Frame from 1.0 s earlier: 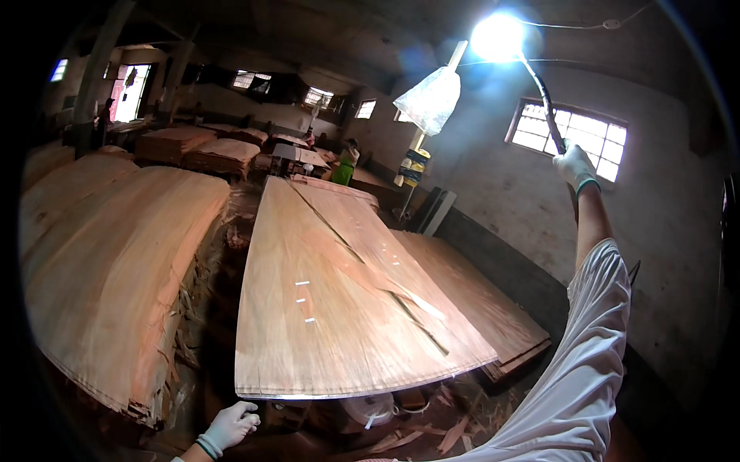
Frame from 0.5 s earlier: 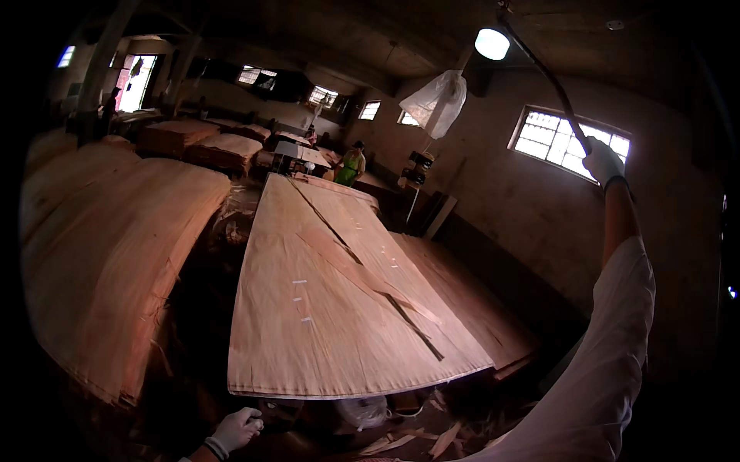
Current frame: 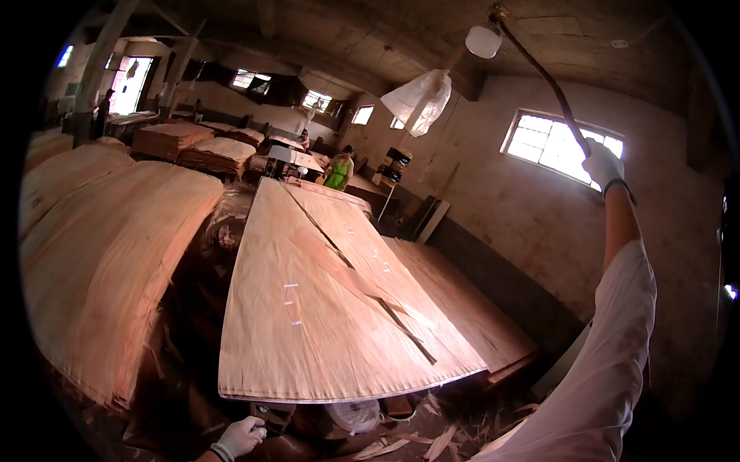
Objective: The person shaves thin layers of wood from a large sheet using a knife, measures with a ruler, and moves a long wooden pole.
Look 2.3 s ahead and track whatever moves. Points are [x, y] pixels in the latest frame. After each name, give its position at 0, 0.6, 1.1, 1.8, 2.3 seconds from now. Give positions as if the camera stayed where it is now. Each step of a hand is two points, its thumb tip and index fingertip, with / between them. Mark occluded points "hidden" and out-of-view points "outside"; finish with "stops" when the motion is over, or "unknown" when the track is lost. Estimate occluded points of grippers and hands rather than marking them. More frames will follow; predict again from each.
long wooden pole: [569, 115] [560, 109] [554, 218] [305, 306] [381, 301]
left hand: [265, 432]/[264, 427] [255, 428]/[255, 422] [251, 430]/[251, 425] [320, 251]/[332, 253] [398, 344]/[397, 344]
right hand: [588, 159]/[587, 151] [583, 166]/[582, 152] [540, 316]/[559, 289] [341, 450]/[348, 425] outside

